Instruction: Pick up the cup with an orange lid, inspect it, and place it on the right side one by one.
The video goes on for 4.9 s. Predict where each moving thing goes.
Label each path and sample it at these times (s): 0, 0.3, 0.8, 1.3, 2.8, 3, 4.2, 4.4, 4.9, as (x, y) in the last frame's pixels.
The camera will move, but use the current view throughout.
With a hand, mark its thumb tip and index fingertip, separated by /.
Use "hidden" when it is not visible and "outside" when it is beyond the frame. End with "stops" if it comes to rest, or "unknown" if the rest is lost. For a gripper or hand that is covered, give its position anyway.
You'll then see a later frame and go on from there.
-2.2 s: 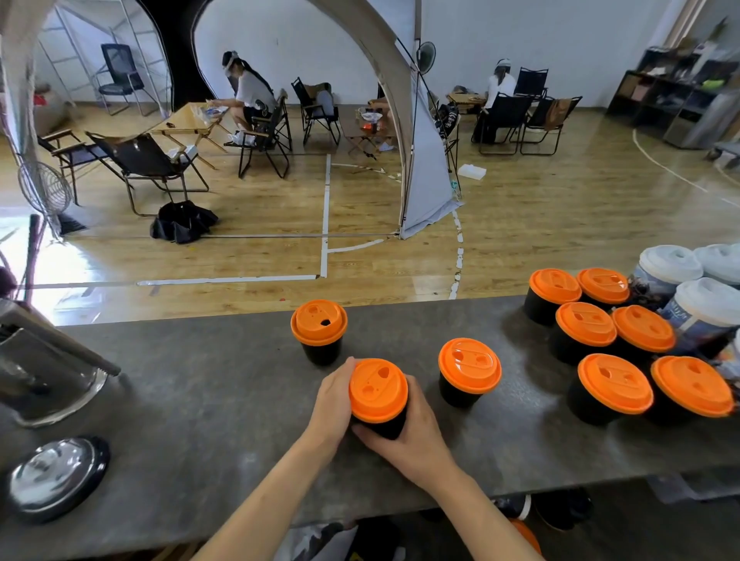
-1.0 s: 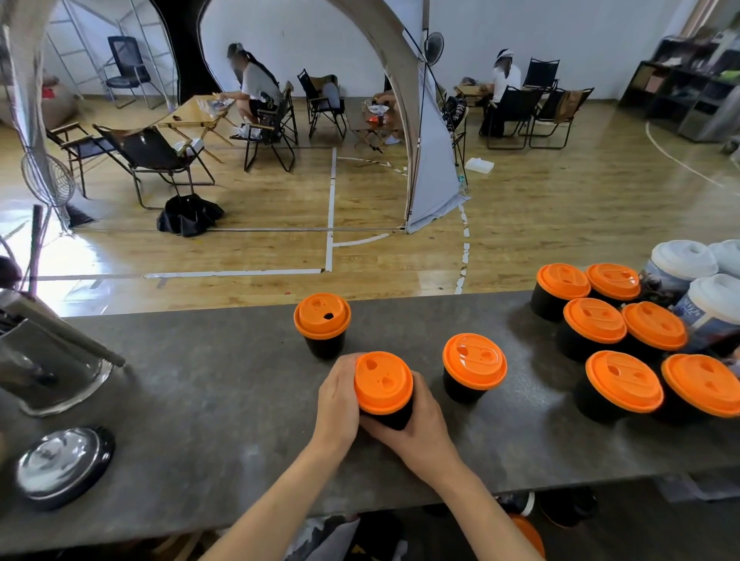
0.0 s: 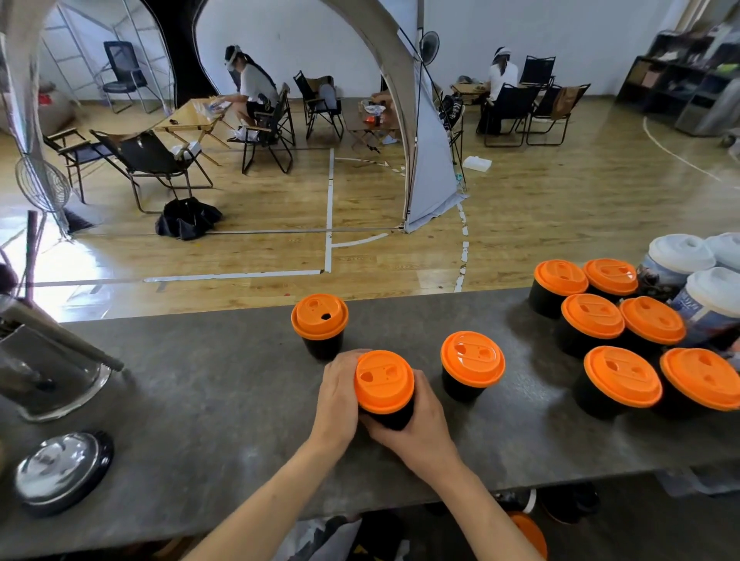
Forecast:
black cup with orange lid: (385, 390) (387, 388) (385, 389) (386, 390) (386, 389) (391, 389) (389, 362) (392, 362) (394, 355)
left hand: (352, 356)/(376, 353) (356, 355)/(376, 353) (354, 360)/(380, 358) (355, 359)/(378, 355) (353, 359)/(375, 351) (363, 353)/(386, 349) (378, 348)/(385, 334) (387, 351)/(392, 331) (401, 342)/(396, 309)
right hand: (359, 422)/(388, 366) (353, 422)/(391, 366) (355, 421)/(388, 371) (354, 423)/(390, 370) (354, 425)/(391, 371) (361, 425)/(390, 373) (389, 376)/(377, 372) (429, 361)/(361, 371) (434, 352)/(360, 383)

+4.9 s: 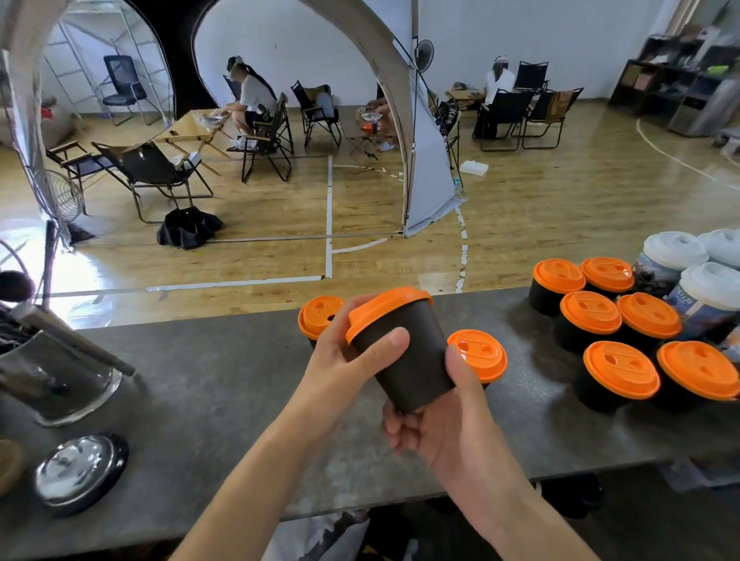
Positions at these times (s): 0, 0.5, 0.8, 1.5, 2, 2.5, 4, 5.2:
black cup with orange lid: (401, 349) (405, 350) (411, 347) (413, 342) (410, 352) (409, 348) (415, 381) (443, 324)
black cup with orange lid: (478, 360) (478, 360) (478, 360) (478, 360) (478, 360) (478, 360) (514, 370) (522, 373)
left hand: (408, 335)/(402, 306) (411, 323)/(411, 304) (410, 321)/(411, 299) (414, 343)/(404, 282) (409, 342)/(408, 300) (381, 325)/(397, 297) (439, 415)/(401, 356) (475, 342)/(437, 322)
right hand: (440, 344)/(369, 378) (450, 342)/(357, 389) (457, 342)/(366, 375) (463, 345)/(381, 346) (446, 348)/(386, 350) (440, 353)/(380, 357) (489, 397)/(540, 362) (478, 397)/(512, 370)

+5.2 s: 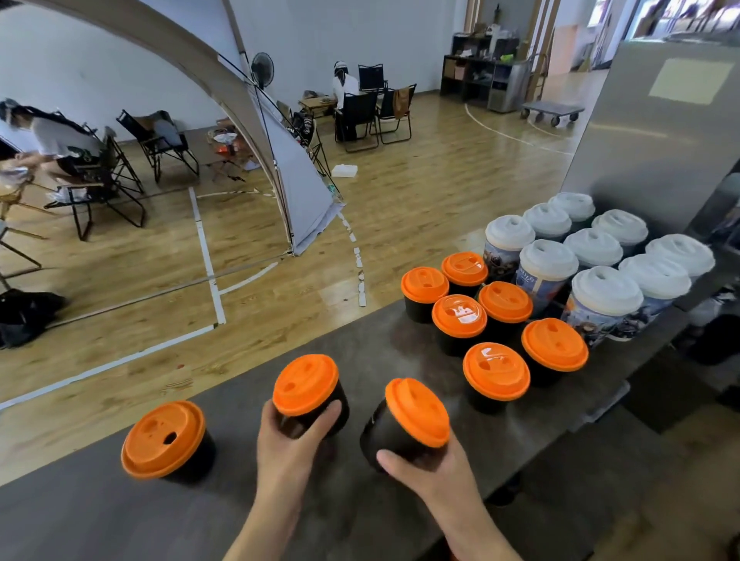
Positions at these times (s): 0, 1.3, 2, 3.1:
black cup with orange lid: (311, 396) (382, 313) stops
black cup with orange lid: (406, 425) (406, 368) (406, 368) (410, 355)
black cup with orange lid, open sip hole: (170, 444) (170, 444) (307, 462) (448, 418)
left hand: (348, 408)/(309, 388) (217, 450)/(145, 401) (325, 515)/(288, 441) (396, 387)/(406, 350)
right hand: (369, 470)/(400, 415) (354, 464)/(353, 450) (279, 499)/(296, 406) (426, 454)/(464, 409)

